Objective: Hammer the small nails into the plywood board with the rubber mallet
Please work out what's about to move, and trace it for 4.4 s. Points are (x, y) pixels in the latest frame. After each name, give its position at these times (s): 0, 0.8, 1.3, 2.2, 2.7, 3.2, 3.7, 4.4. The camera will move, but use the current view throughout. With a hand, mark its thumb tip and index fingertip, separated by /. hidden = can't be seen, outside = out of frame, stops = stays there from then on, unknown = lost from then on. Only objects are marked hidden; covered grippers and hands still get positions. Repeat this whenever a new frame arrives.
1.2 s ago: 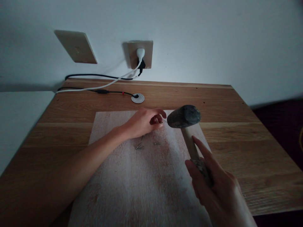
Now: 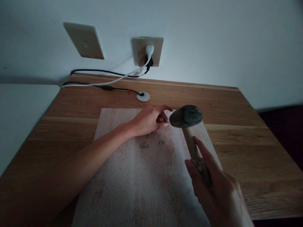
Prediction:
black rubber mallet with wooden handle: (189, 136) (188, 136) (190, 137) (189, 138) (185, 137) (198, 152) stops
left hand: (165, 124)/(173, 114) (165, 124)/(174, 114) (165, 124)/(173, 114) (165, 124)/(174, 113) (164, 125)/(173, 113) (153, 122)/(164, 118) (142, 131)/(150, 132) (153, 121)/(157, 120)
right hand: (191, 161)/(192, 139) (191, 161)/(191, 140) (192, 161)/(193, 140) (192, 162)/(193, 141) (188, 162)/(188, 140) (201, 177)/(203, 157) stops

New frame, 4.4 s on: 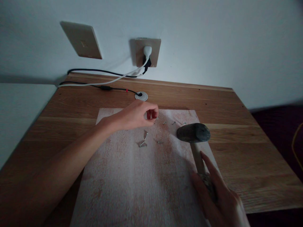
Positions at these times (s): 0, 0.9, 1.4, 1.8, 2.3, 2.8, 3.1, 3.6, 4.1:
black rubber mallet with wooden handle: (196, 150) (196, 150) (195, 149) (174, 135) (177, 134) (175, 136) (177, 135) (173, 136) (184, 146)
left hand: (152, 121)/(155, 120) (153, 122)/(154, 124) (155, 124)/(157, 121) (152, 124)/(160, 116) (156, 125)/(161, 115) (155, 124)/(162, 116) (156, 125)/(161, 115) (154, 124)/(161, 115) (153, 124)/(161, 110)
right hand: (198, 174)/(200, 154) (198, 174)/(200, 155) (196, 171)/(199, 153) (177, 159)/(177, 138) (179, 158)/(179, 137) (178, 159)/(178, 138) (179, 159)/(180, 138) (177, 160)/(177, 139) (188, 173)/(188, 150)

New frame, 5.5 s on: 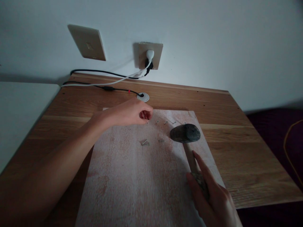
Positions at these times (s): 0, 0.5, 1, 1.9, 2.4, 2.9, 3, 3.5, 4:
black rubber mallet with wooden handle: (188, 151) (188, 151) (185, 145) (165, 133) (169, 132) (164, 134) stops
left hand: (146, 120)/(148, 123) (147, 122)/(148, 124) (148, 122)/(149, 123) (145, 123)/(153, 111) (146, 122)/(153, 111) stops
right hand: (192, 173)/(193, 153) (191, 173)/(194, 153) (187, 169)/(189, 148) (168, 154)/(168, 134) (170, 155)/(172, 134) (167, 156)/(167, 135) stops

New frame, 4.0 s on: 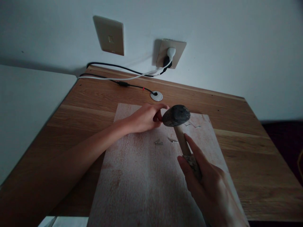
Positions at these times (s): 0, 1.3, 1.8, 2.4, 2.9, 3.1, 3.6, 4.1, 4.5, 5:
black rubber mallet with wooden handle: (180, 134) (200, 151) (200, 151) (200, 151) (201, 151) (200, 152) (201, 152) (198, 148) (177, 132) (176, 131)
small metal nail: hidden (180, 138) (175, 125) (156, 118) (156, 118) (159, 120) (159, 121) (155, 119) stops
left hand: (158, 122)/(170, 112) (174, 136)/(174, 139) (169, 125)/(172, 128) (154, 118)/(155, 124) (155, 118)/(154, 123) (158, 119)/(156, 123) (157, 121)/(159, 123) (154, 121)/(160, 116) (153, 121)/(162, 112) (152, 121)/(161, 110)
right hand: (183, 157)/(183, 136) (202, 172)/(205, 155) (203, 173)/(205, 154) (204, 173)/(205, 154) (204, 173)/(205, 154) (204, 173)/(205, 155) (204, 173)/(205, 155) (200, 172)/(201, 153) (181, 156)/(179, 133) (178, 154)/(178, 133)

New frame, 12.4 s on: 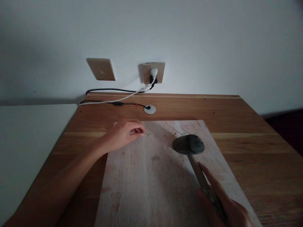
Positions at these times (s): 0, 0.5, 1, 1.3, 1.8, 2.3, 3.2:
black rubber mallet with wooden handle: hidden hidden (183, 155) (160, 143) (156, 144) (156, 146) (158, 145)
left hand: (143, 133)/(144, 135) (142, 136)/(143, 137) (142, 137)/(144, 134) (141, 137)/(145, 127) (140, 136)/(147, 122) stops

